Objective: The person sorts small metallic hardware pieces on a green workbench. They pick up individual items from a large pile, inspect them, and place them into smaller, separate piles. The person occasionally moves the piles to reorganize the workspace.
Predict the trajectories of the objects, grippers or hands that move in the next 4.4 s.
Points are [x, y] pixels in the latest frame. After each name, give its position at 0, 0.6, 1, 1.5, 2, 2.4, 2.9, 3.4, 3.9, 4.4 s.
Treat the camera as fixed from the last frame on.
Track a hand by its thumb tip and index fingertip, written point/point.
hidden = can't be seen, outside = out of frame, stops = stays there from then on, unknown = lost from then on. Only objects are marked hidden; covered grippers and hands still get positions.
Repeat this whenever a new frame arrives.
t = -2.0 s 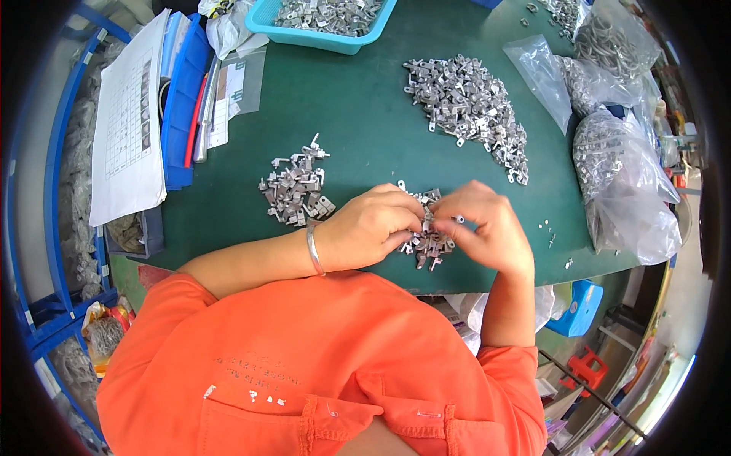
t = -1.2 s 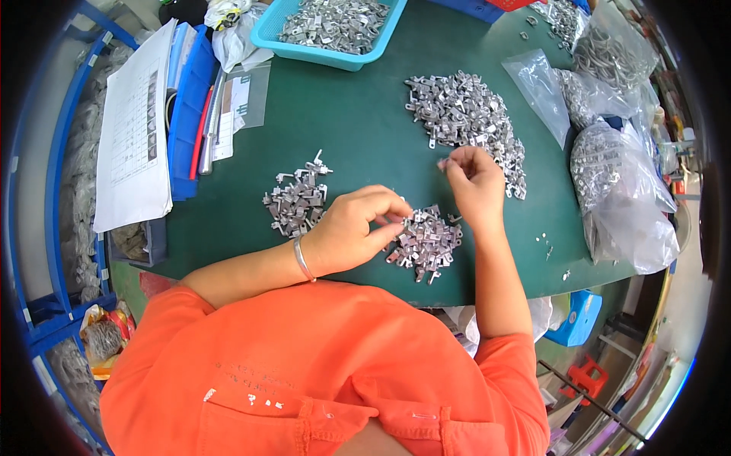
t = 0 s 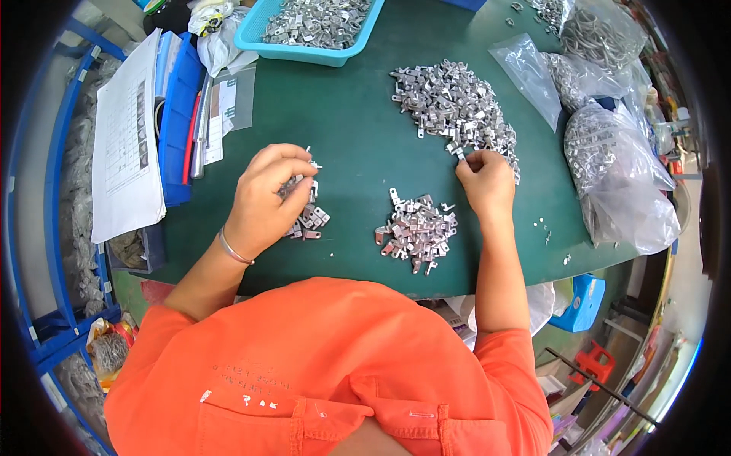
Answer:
small metal bracket: [459, 153] [423, 201] [417, 209] hidden hidden hidden hidden hidden hidden hidden
small metal bracket: hidden hidden hidden hidden [423, 169] [416, 202] hidden hidden hidden hidden
small metal bracket: hidden hidden hidden hidden hidden hidden [455, 152] [442, 191] [339, 41] hidden
left hand: [305, 181]/[310, 175] [412, 201]/[415, 201] [409, 214]/[412, 205] [302, 58]/[305, 49] [391, 184]/[394, 169] [405, 196]/[408, 194] [283, 172]/[293, 169] [419, 194]/[429, 182] [328, 56]/[337, 53] [382, 158]/[387, 144]
right hand: [466, 163]/[468, 163] [428, 215]/[431, 209] [422, 213]/[422, 207] [470, 176]/[470, 170] [426, 185]/[433, 169] [421, 212]/[427, 197] [464, 149]/[468, 152] [455, 191]/[453, 188] [463, 149]/[461, 130] [452, 144]/[457, 141]

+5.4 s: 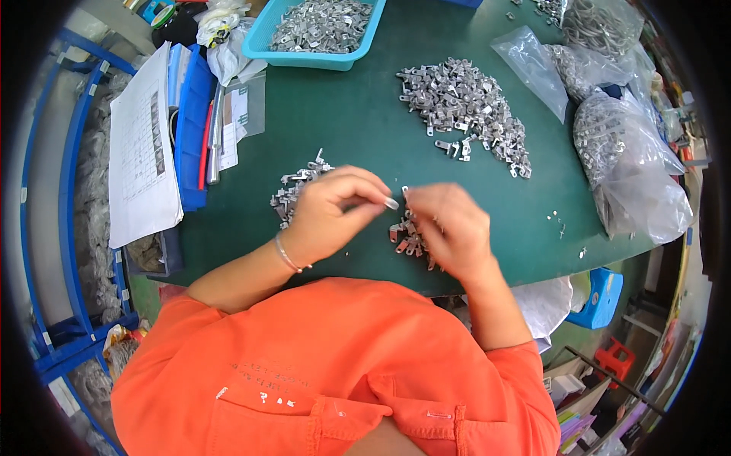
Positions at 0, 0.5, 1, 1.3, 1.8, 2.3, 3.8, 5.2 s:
small metal bracket: [445, 146] [435, 170] hidden hidden hidden hidden hidden hidden
small metal bracket: hidden [459, 148] [461, 149] [440, 175] [413, 200] hidden hidden hidden
left hand: [376, 203]/[380, 195] [375, 186]/[379, 174] [421, 229]/[427, 227] [419, 205]/[420, 184] [398, 200]/[402, 198] [329, 179]/[337, 172] [420, 211]/[427, 201] [420, 226]/[429, 224]
right hand: [428, 202]/[423, 193] [435, 182]/[439, 168] [465, 160]/[470, 154] [450, 178]/[454, 175] [460, 200]/[461, 199] [462, 181]/[467, 177] [478, 169]/[475, 158] [451, 219]/[448, 211]

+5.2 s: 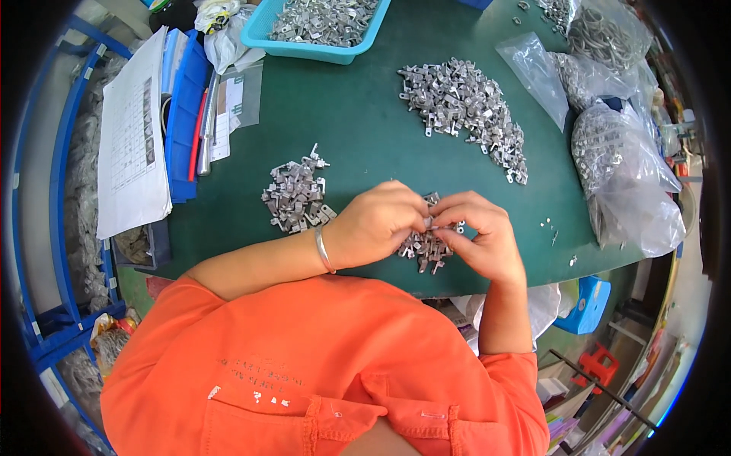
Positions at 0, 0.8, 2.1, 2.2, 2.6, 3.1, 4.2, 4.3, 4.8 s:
small metal bracket: hidden hidden [447, 131] [435, 149] [429, 195] [424, 199] [430, 212] [413, 207] hidden
left hand: [413, 227]/[422, 226] [417, 196]/[422, 185] [402, 197]/[406, 173] [404, 192]/[405, 166] [415, 200]/[421, 183] [413, 207]/[419, 188] [413, 218]/[424, 195] [405, 214]/[417, 190] [393, 201]/[397, 180]
right hand: [444, 222]/[443, 213] [440, 196]/[447, 188] [452, 136]/[453, 131] [447, 156]/[446, 151] [436, 205]/[440, 191] [430, 210]/[447, 203] [442, 224]/[450, 223] [448, 226]/[451, 225] [439, 155]/[438, 154]

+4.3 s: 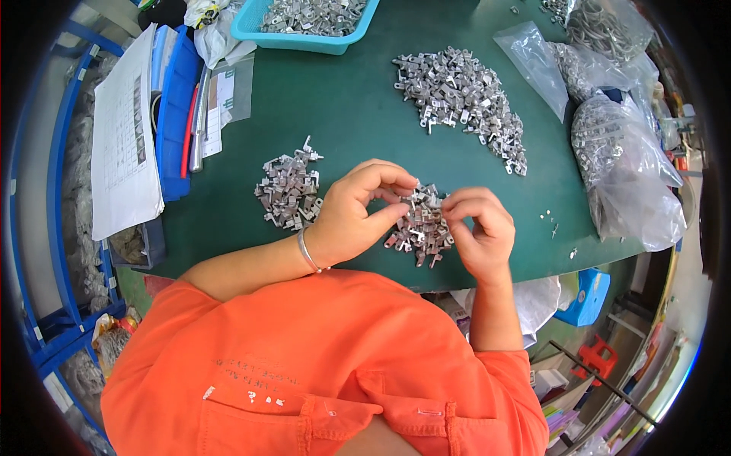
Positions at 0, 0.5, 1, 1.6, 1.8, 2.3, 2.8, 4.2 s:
small metal bracket: hidden [428, 137] [427, 188] hidden hidden hidden hidden hidden
small metal bracket: hidden hidden hidden hidden [427, 117] [414, 146] hidden hidden
small metal bracket: hidden hidden hidden hidden hidden [413, 123] [413, 123] [435, 168]
left hand: [401, 206]/[412, 182] [389, 194]/[392, 172] [407, 175]/[419, 177] [315, 55]/[323, 51] [369, 130]/[374, 117] [395, 151]/[400, 145] [392, 192]/[403, 188] [420, 179]/[422, 168]
right hand: [445, 219]/[449, 218] [436, 146]/[434, 145] [440, 190]/[432, 190] [433, 115]/[434, 109] [438, 121]/[437, 112] [420, 156]/[423, 142] [428, 147]/[424, 138] [430, 175]/[439, 158]

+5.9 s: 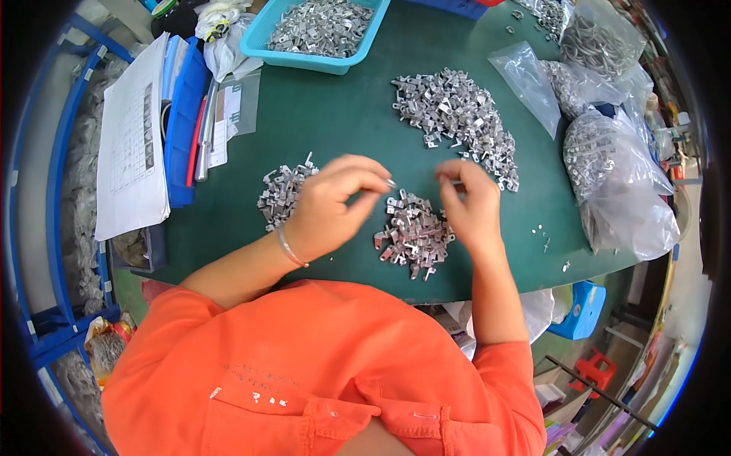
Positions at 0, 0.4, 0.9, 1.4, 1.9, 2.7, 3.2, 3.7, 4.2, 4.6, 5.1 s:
small metal bracket: hidden [430, 157] [404, 198] hidden hidden hidden hidden hidden hidden hidden hidden
small metal bracket: hidden hidden hidden [441, 172] [404, 215] hidden hidden hidden hidden hidden hidden
small metal bracket: hidden hidden hidden hidden hidden [431, 201] [376, 208] hidden hidden hidden hidden
small metal bracket: hidden hidden hidden hidden hidden hidden hidden [440, 194] [339, 177] hidden hidden
left hand: [377, 191]/[383, 186] [298, 180]/[300, 174] [394, 202]/[399, 196] [393, 223]/[397, 217] [394, 218]/[394, 206] [395, 194]/[403, 188] [370, 204]/[378, 197] [403, 209]/[407, 194] [332, 179]/[336, 171] [283, 179]/[285, 172] [376, 207]/[385, 197]
right hand: [443, 178]/[440, 171] [439, 157]/[435, 155] [433, 190]/[432, 185] [446, 170]/[441, 161] [439, 198]/[439, 189] [442, 203]/[433, 204] [460, 162]/[452, 151] [454, 185]/[447, 186] [443, 164]/[439, 153] [408, 144]/[395, 129] [467, 170]/[468, 159]

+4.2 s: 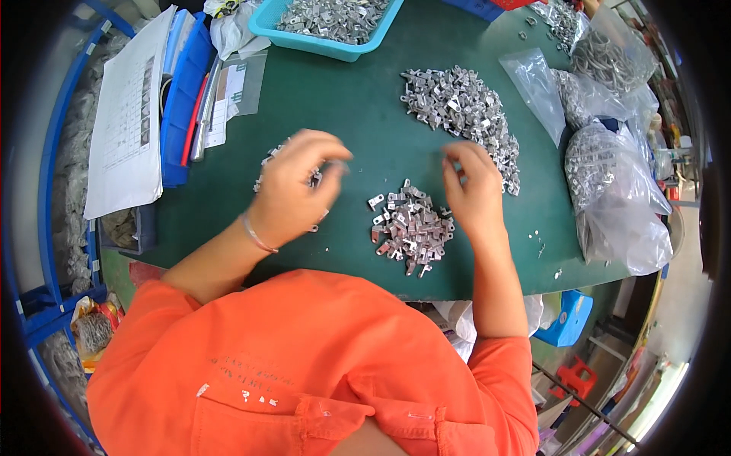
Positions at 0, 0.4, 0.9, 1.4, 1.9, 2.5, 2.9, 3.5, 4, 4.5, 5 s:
small metal bracket: hidden hidden hidden [463, 183] [452, 183] [413, 229] [422, 240] [365, 215] hidden hidden hidden
small metal bracket: hidden hidden hidden hidden hidden hidden hidden hidden [452, 177] [394, 203] hidden
small metal bracket: hidden hidden hidden hidden hidden hidden hidden hidden [434, 164] [437, 164] [423, 207]
left hand: [335, 168]/[341, 160] [284, 164]/[287, 157] [378, 200]/[388, 190] [391, 217]/[402, 210] [400, 225]/[407, 215] [404, 231]/[412, 204] [407, 242]/[417, 222] [361, 224]/[363, 215] [389, 212]/[389, 208] [389, 208]/[398, 197] [415, 221]/[420, 201]
right hand: [447, 162]/[444, 150] [413, 139]/[401, 122] [469, 169]/[471, 159] [479, 174]/[480, 167] [452, 186]/[461, 184] [422, 227]/[414, 218] [444, 240]/[427, 233] [449, 194]/[448, 188] [460, 181]/[454, 184] [447, 173]/[443, 166] [431, 215]/[436, 212]

